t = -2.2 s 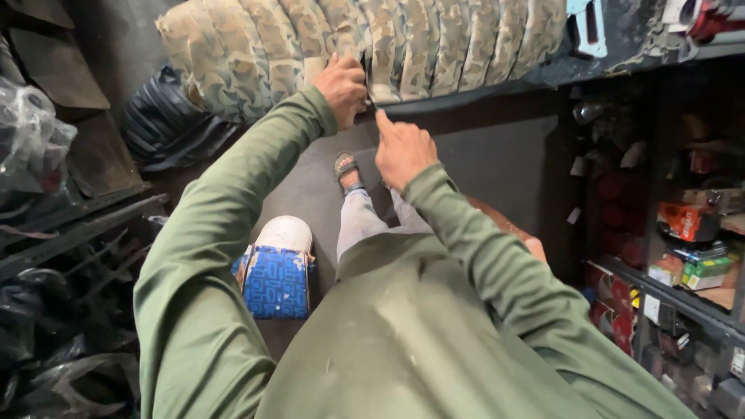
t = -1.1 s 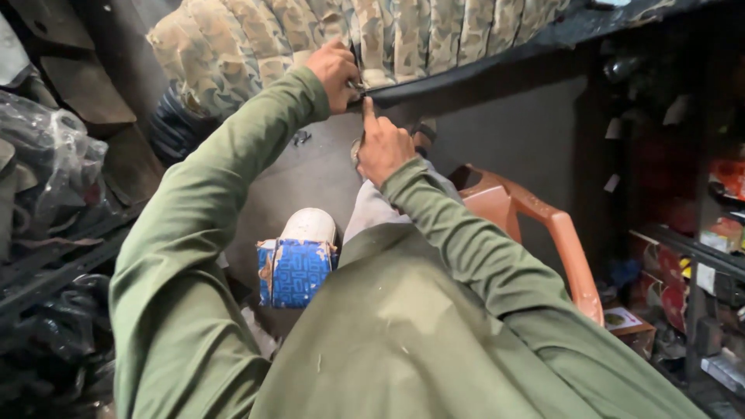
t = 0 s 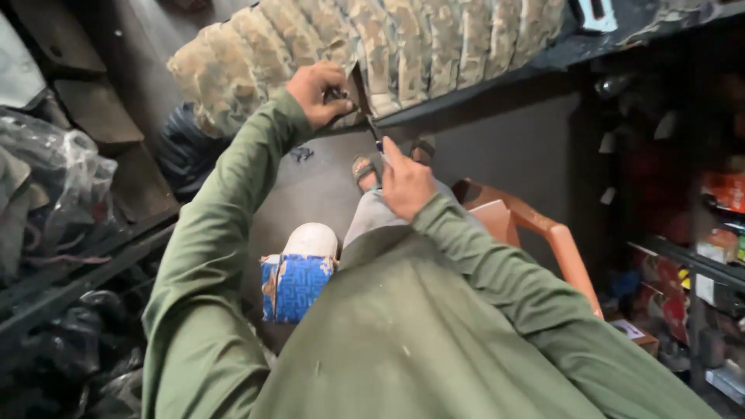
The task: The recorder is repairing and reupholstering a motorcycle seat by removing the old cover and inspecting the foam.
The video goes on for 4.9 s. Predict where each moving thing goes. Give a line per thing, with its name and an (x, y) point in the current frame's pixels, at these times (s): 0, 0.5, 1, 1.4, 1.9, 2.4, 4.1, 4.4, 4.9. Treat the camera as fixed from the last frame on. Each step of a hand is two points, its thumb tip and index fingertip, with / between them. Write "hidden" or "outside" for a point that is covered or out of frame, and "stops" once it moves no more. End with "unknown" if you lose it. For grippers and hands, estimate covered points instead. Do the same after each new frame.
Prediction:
motorcycle seat with foam and black base: (367, 58) (371, 37) (386, 30) (361, 73) (319, 65) (311, 60) (439, 33) (416, 34) (415, 12)
blue and white utility knife: (377, 137) (598, 47) outside stops
camouflage seat cover half with cream lining: (456, 47) (456, 47) outside (469, 5) (418, 8) (489, 12) (580, 108) (610, 102) (594, 75)
camouflage seat cover half with cream lining: (262, 64) (264, 67) (267, 70) (245, 84) (214, 55) (232, 41) hidden (308, 49) (284, 22)
left hand: (347, 108)/(341, 96) (335, 91)/(326, 64) (337, 49)/(330, 83) (220, 45)/(227, 72) (108, 24)/(121, 47) (153, 10)/(158, 34) outside (530, 119)/(518, 65) (571, 101)/(494, 19)
right hand: (386, 172)/(386, 143) (600, 49)/(603, 42) (392, 103)/(381, 83) (402, 113)/(422, 92) (447, 87)/(484, 69) (538, 122)/(540, 85) (643, 173)/(634, 161) (578, 48)/(578, 19) outside

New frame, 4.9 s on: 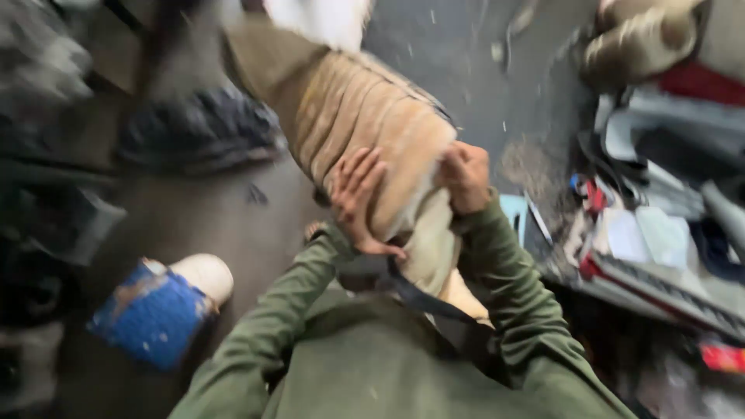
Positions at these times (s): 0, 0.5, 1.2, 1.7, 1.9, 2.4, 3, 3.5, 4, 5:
motorcycle seat with foam and black base: (355, 128) (178, 84) outside (100, 32) (107, 7) (151, 20) (140, 38) (130, 8) (110, 2) (102, 30)
camouflage seat cover half with cream lining: (433, 250) (403, 175) (242, 179) (247, 214) (224, 201) (179, 198) (150, 203) (180, 159) (193, 185) (276, 19)
camouflage seat cover half with cream lining: (265, 64) (32, 101) (68, 24) (73, 12) outside outside hidden hidden hidden hidden
left hand: (410, 255)/(388, 166) (274, 185)/(199, 81) outside (106, 57)/(108, 51) (99, 31)/(102, 30) (93, 3)/(95, 29) outside/(81, 0) outside outside/(73, 1) (53, 3)/(60, 20)
right hand: (455, 151)/(447, 167) outside/(300, 51) outside (108, 31)/(121, 49) (96, 11)/(111, 29) (94, 20)/(108, 37) (126, 86)/(126, 100) outside (88, 32)/(109, 38) outside

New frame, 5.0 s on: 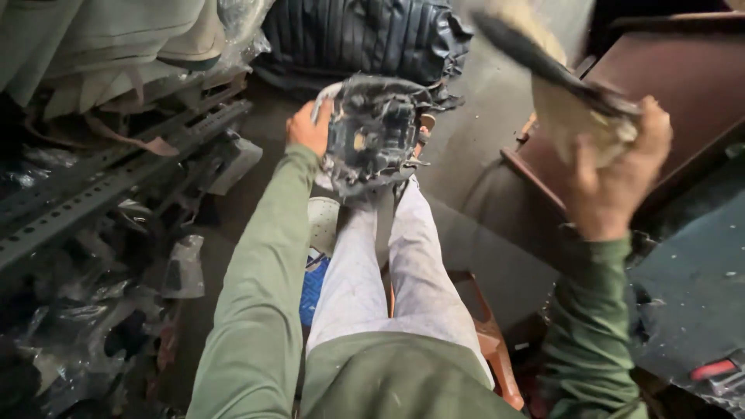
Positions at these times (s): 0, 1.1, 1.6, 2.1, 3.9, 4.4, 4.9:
motorcycle seat with foam and black base: (372, 137) (412, 371) outside outside hidden hidden (661, 335)
camouflage seat cover half with cream lining: (565, 87) (552, 0) stops
camouflage seat cover half with cream lining: hidden (426, 326) outside hidden outside outside outside
left hand: (330, 102)/(325, 108) outside/(391, 404) outside outside unknown
right hand: (591, 130)/(647, 99) outside/(449, 361) outside outside outside outside outside

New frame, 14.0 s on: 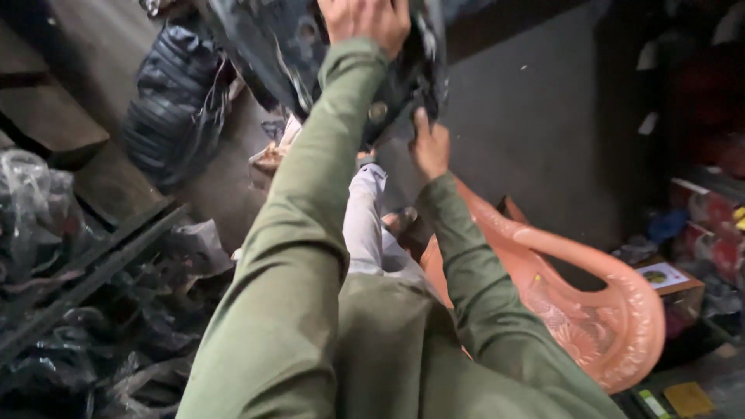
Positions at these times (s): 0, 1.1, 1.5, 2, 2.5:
motorcycle seat with foam and black base: (326, 47) (338, 76) (330, 68) (314, 50) (318, 73)
right hand: (419, 114)/(412, 138) (386, 229)/(397, 222) (430, 137)/(408, 151) (421, 145)/(407, 165) (412, 139)/(397, 156)

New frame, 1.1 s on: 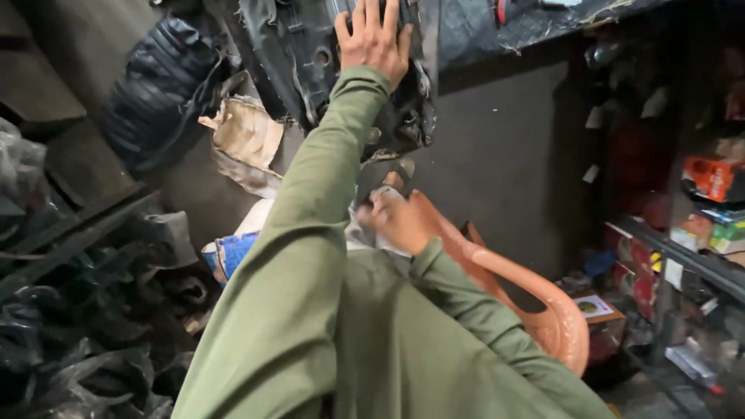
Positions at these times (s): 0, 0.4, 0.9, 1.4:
motorcycle seat with foam and black base: (338, 52) (330, 43) (314, 23) (316, 47)
left hand: (404, 22)/outside (403, 30)/outside (392, 37)/outside (387, 21)/outside
right hand: (368, 210)/(379, 205) (418, 126)/(394, 138) (408, 133)/(392, 152) (399, 127)/(383, 143)

